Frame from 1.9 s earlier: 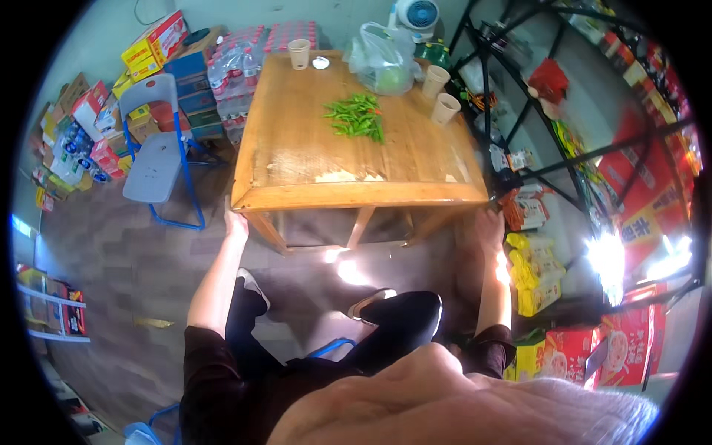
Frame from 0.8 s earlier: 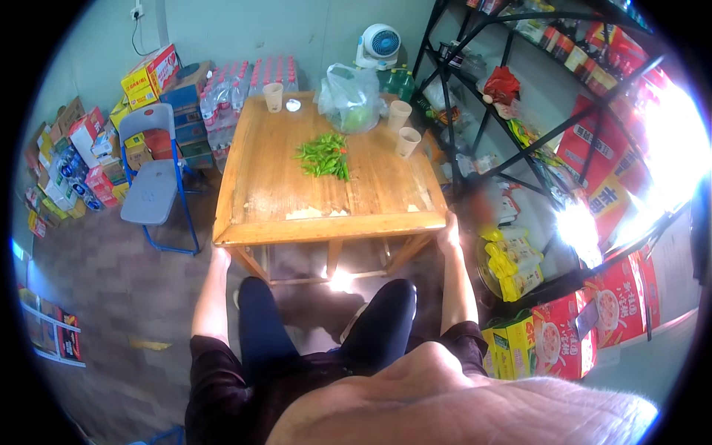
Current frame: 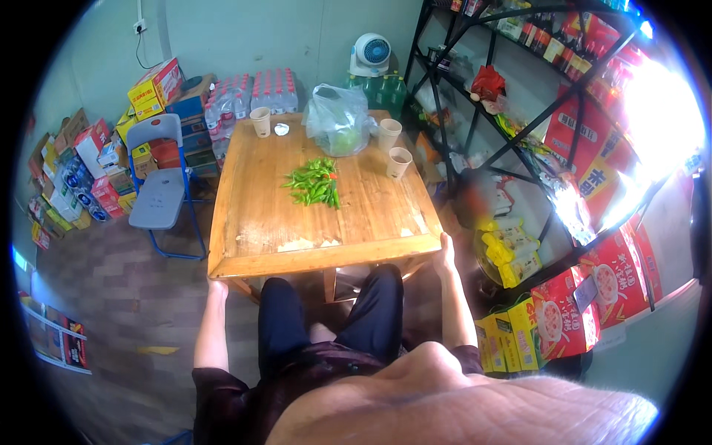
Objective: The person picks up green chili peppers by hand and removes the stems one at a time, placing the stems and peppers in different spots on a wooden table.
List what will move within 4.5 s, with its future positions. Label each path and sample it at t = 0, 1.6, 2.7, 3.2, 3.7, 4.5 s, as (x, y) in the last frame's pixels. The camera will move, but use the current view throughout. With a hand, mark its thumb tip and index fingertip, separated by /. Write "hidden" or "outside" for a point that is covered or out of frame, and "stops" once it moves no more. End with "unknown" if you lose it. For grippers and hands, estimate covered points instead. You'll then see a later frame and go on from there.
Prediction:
paper cup of tea: (398, 164) (401, 191) (309, 295) (271, 248) (250, 167) (249, 164)
right hand: (445, 233)/(435, 229) (389, 203)/(402, 179) (334, 323)/(323, 303) (284, 287)/(259, 227) (244, 182)/(258, 162) (339, 232)/(332, 218)

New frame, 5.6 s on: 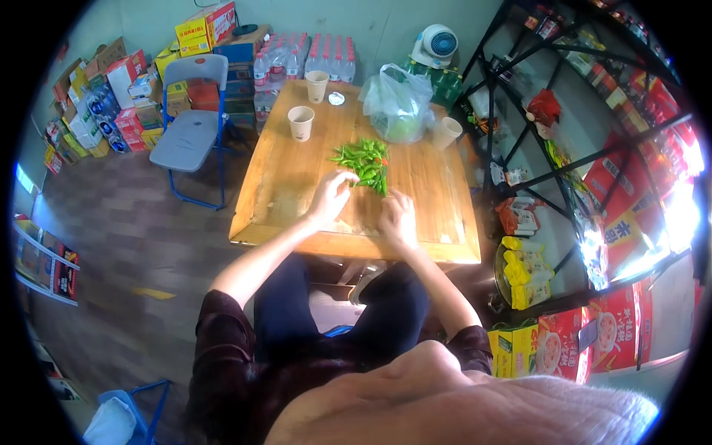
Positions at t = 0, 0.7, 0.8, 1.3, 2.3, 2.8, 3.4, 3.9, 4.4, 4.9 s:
handful of green chili peppers: hidden hidden hidden hidden (330, 152) (346, 158) (346, 162) (346, 163) (348, 164) (351, 172)
left hand: (346, 188)/(355, 180) (344, 160)/(348, 143) (347, 162)/(347, 139) (310, 153)/(314, 146) (336, 156)/(338, 151) (351, 160)/(352, 153) (355, 164)/(354, 156) (360, 162)/(361, 158) (362, 166)/(362, 162) (360, 165)/(362, 167)
right hand: (388, 211)/(387, 202) (391, 142)/(390, 140) (373, 146)/(373, 142) (332, 160)/(341, 157) (399, 147)/(396, 147) (366, 155)/(378, 149) (393, 144)/(388, 151) (358, 166)/(362, 172) (358, 168)/(362, 168) (362, 159)/(360, 164)

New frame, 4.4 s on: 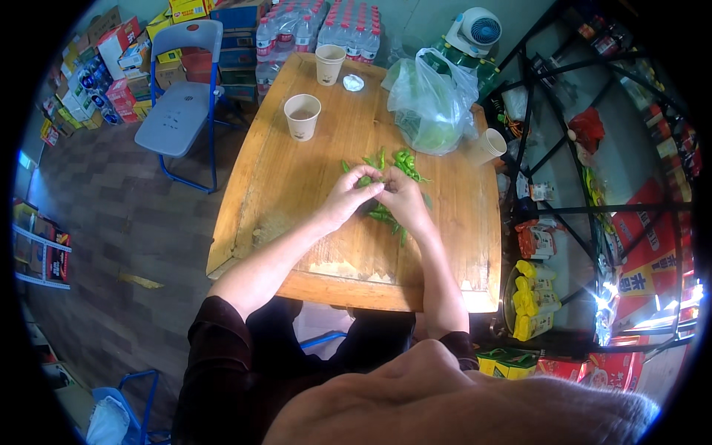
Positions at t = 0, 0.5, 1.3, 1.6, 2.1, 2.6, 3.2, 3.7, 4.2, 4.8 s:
handful of green chili peppers: (364, 181) (367, 193) (339, 162) (338, 166) (341, 169) (354, 175) (340, 178) (350, 188) (353, 187) (353, 195)
left hand: (382, 187)/(383, 179) (379, 185)/(381, 186) (353, 162)/(354, 163) (355, 164)/(357, 163) (361, 165)/(363, 161) (365, 169)/(369, 171) (344, 156)/(348, 164) (361, 170)/(365, 166) (368, 168)/(370, 167) (364, 173)/(366, 186)
right hand: (376, 186)/(380, 185) (383, 178)/(380, 183) (437, 157)/(432, 162) (420, 166)/(425, 167) (422, 162)/(423, 163) (368, 185)/(371, 186) (428, 160)/(420, 170) (408, 175)/(413, 171) (392, 173)/(394, 169) (382, 190)/(378, 201)

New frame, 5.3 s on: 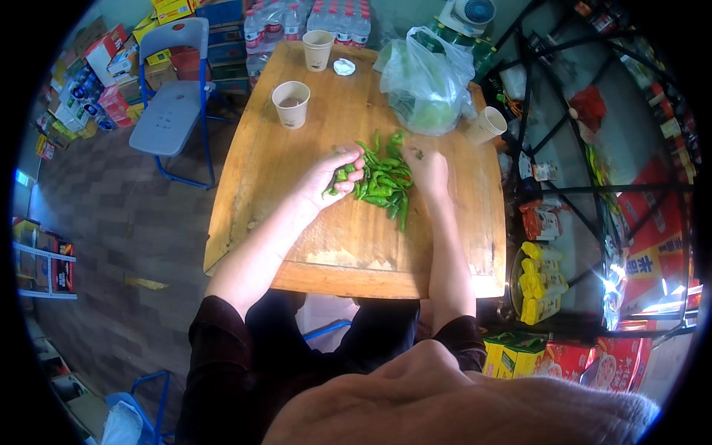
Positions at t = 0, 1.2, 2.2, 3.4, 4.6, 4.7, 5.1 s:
right hand: (409, 146)/(412, 147) (359, 174)/(352, 177) (421, 166)/(422, 163) (429, 150)/(422, 159) (372, 168)/(369, 175) (397, 148)/(391, 163) (398, 158)/(396, 148)

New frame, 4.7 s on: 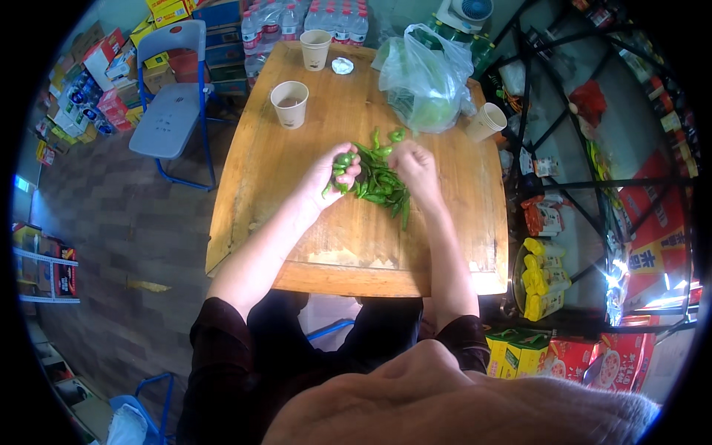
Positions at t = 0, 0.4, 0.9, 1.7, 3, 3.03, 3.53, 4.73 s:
handful of green chili peppers: (342, 167) (341, 167) (351, 172) (310, 149) (352, 171) (352, 171) (342, 168) (345, 188)
bunch of chili stems: hidden hidden hidden (431, 161) hidden hidden (388, 162) hidden
left hand: (349, 145)/(351, 152) (347, 141)/(352, 145) (359, 147)/(368, 145) (312, 126)/(316, 124) (373, 160)/(381, 146) (373, 159)/(380, 146) (352, 139)/(355, 145) (375, 169)/(370, 172)
right hand: (399, 146)/(393, 161) (400, 156)/(398, 147) (385, 162)/(386, 172) (435, 140)/(426, 135) (388, 154)/(386, 166) (384, 155)/(383, 167) (376, 162)/(373, 169) (388, 163)/(387, 153)

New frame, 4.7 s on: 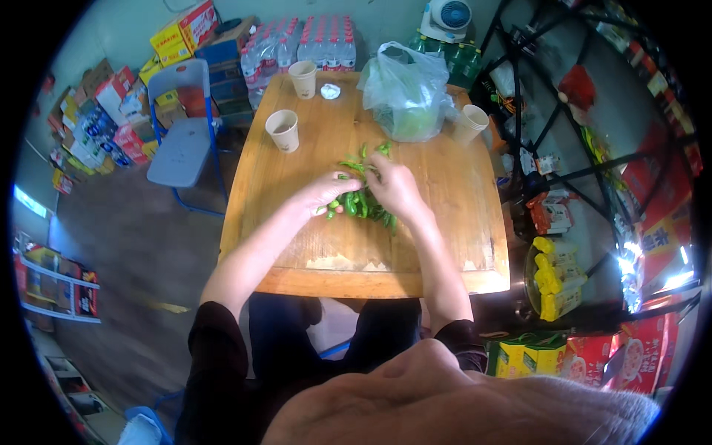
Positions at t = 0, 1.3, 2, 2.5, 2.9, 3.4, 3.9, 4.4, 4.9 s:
handful of green chili peppers: (336, 200) (334, 138) stops
bunch of chili stems: hidden (409, 162) (429, 165) (428, 165) (424, 164) (425, 172) (507, 287) (506, 334) hidden
left hand: (361, 180)/(359, 184) (335, 111)/(329, 107) (360, 169)/(361, 159) (392, 156)/(392, 153) (367, 175)/(376, 169) (352, 184)/(363, 183) (341, 186)/(350, 183) (351, 187)/(357, 183) (342, 196)/(349, 190)
right hand: (371, 173)/(370, 164) (413, 144)/(408, 141) (436, 148)/(431, 148) (437, 149)/(431, 149) (431, 145)/(425, 146) (435, 139)/(430, 144) (510, 272)/(507, 272) (514, 320)/(509, 313) (396, 337)/(394, 342)

